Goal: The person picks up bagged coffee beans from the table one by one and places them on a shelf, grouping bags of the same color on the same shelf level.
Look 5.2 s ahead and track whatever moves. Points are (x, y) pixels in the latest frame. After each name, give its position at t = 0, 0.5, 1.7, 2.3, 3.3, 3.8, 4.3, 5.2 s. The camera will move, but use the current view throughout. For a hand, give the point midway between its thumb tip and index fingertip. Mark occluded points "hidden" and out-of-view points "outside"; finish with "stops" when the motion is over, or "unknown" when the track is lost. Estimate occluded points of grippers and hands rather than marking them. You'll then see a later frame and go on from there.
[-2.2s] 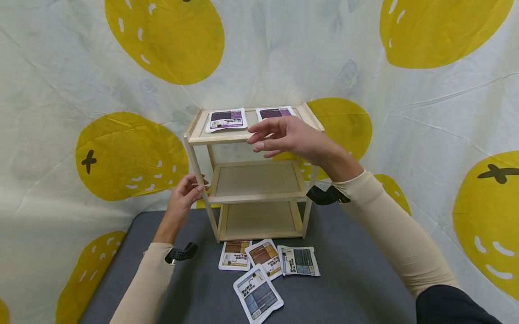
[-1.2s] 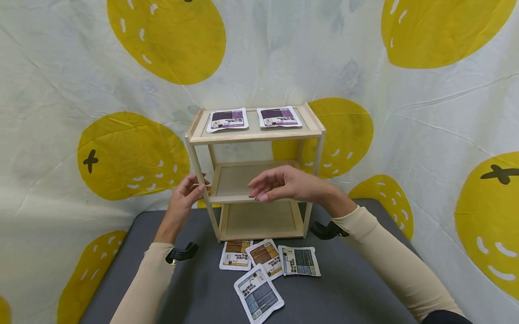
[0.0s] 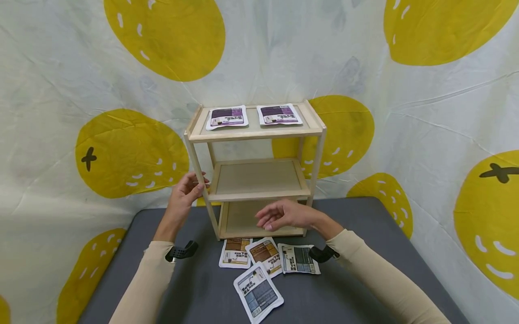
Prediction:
blue and white coffee bag: (259, 293) (259, 293) (258, 294) (267, 293) (265, 280) (269, 272) (259, 260) (253, 238)
right hand: (267, 225) (263, 243) (252, 281) (261, 278) (263, 276) (271, 264) (264, 248) (264, 231)

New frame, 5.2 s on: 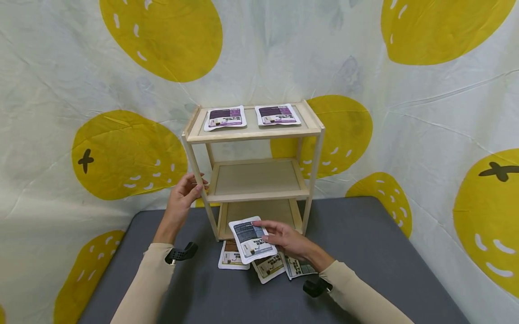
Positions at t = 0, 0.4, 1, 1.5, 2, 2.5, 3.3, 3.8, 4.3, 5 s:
blue and white coffee bag: (252, 239) (253, 230) (252, 215) (252, 193) (259, 178) (266, 174) (276, 172) stops
right hand: (263, 231) (264, 226) (265, 210) (265, 189) (271, 174) (276, 168) (286, 167) (286, 164) (272, 180) (275, 232)

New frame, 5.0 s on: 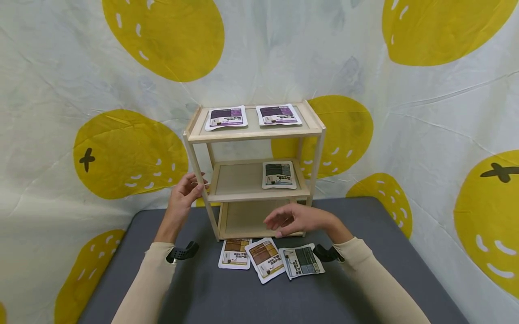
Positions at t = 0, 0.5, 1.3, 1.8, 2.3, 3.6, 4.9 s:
blue and white coffee bag: (302, 261) (302, 261) (302, 262) (298, 259) (287, 256) (276, 241) (262, 212)
right hand: (276, 231) (293, 245) (310, 260) (303, 254) (282, 243) (279, 237) (269, 204)

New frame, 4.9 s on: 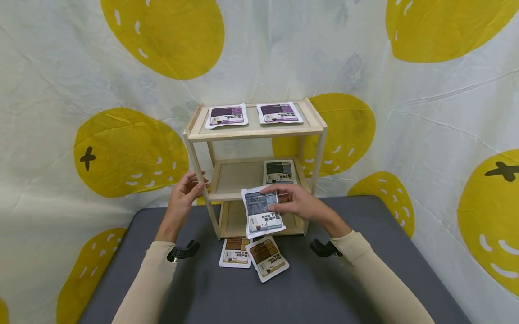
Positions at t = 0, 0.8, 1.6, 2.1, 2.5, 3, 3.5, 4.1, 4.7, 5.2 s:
blue and white coffee bag: (263, 212) (252, 187) (244, 176) (242, 169) (241, 170) (237, 171) stops
right hand: (270, 203) (261, 179) (254, 169) (254, 162) (252, 162) (249, 163) (255, 168) (259, 174) (254, 196) (253, 218)

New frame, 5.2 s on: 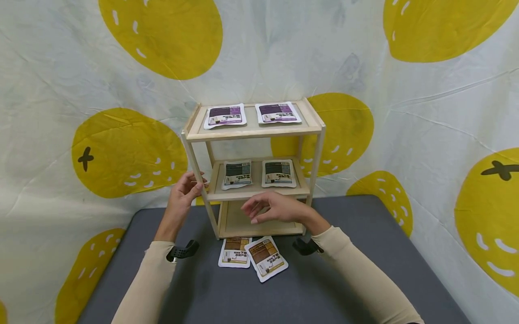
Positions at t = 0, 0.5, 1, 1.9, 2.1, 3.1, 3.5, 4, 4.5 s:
right hand: (252, 218) (259, 228) (265, 234) (268, 245) (269, 245) (264, 256) stops

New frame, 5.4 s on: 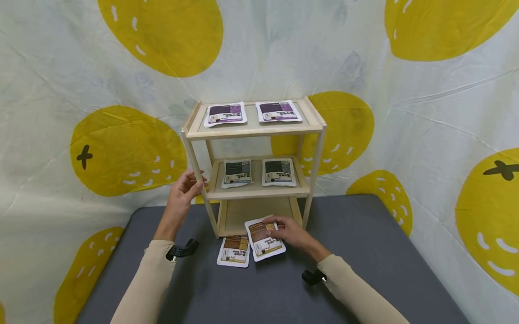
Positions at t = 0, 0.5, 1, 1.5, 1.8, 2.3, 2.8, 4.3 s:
brown and white coffee bag: (265, 238) (267, 221) (269, 211) (271, 210) (274, 210) (277, 212) stops
right hand: (269, 229) (274, 212) (278, 203) (281, 202) (284, 201) (287, 205) (289, 206) (256, 225)

